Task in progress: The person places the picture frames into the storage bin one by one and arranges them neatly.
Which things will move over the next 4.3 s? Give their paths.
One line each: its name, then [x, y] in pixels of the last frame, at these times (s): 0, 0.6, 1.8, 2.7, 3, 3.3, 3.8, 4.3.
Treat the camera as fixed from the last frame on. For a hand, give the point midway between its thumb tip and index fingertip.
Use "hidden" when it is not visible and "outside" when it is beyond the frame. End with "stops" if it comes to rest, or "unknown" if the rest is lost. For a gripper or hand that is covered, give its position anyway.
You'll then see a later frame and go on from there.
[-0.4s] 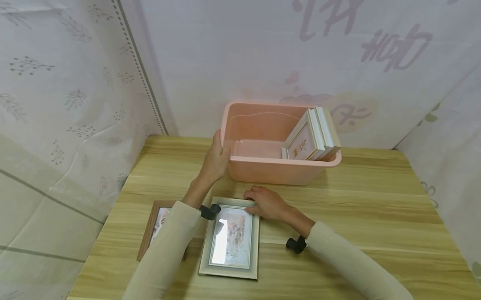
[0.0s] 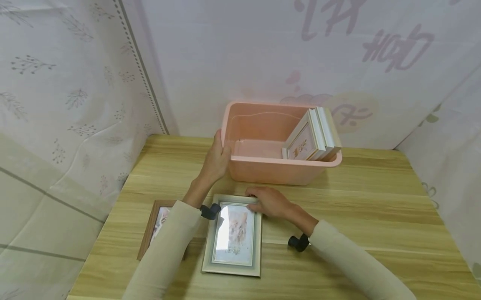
silver picture frame with blue edges: [234, 234] [240, 233] [254, 226] [276, 180] [287, 156] [294, 144] [305, 125] [312, 112]
right hand: [241, 205] [245, 202] [253, 194] [286, 152] [301, 126] [310, 112] [324, 95] [332, 80]

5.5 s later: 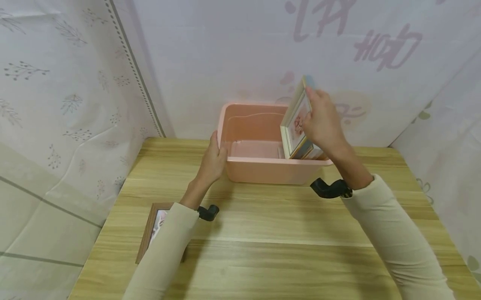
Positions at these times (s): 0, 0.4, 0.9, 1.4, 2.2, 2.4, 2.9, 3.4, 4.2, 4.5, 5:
silver picture frame with blue edges: [299, 119] [296, 126] [293, 131] [291, 136] [286, 137] [285, 137] [287, 135] [290, 136] [294, 138] stops
right hand: [306, 99] [301, 107] [295, 119] [289, 126] [283, 129] [283, 128] [284, 129] [289, 131] [295, 136] [303, 134] [304, 137]

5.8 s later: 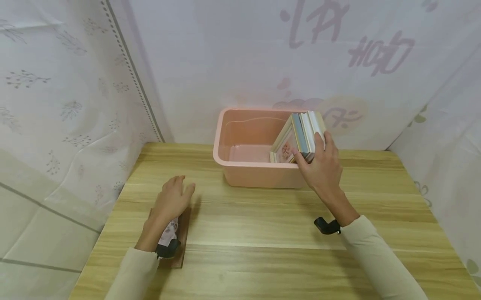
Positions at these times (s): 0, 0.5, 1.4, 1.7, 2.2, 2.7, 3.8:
brown wooden picture frame: [165, 236] [165, 237] [178, 233] [184, 217] [194, 181] [206, 166] [239, 128]
left hand: [181, 181] [174, 205] [192, 206] [197, 188] [206, 158] [213, 143] [244, 106]

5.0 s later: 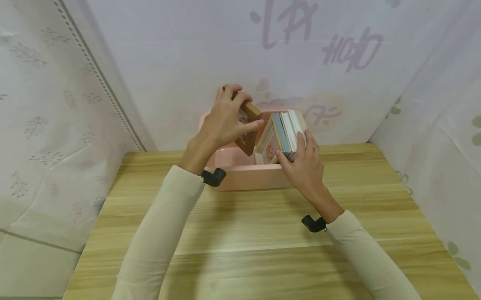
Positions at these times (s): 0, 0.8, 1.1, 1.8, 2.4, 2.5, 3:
brown wooden picture frame: [244, 127] [258, 141] [259, 141] [262, 144] [263, 150] stops
left hand: [252, 112] [266, 132] [267, 139] [269, 142] [264, 149] stops

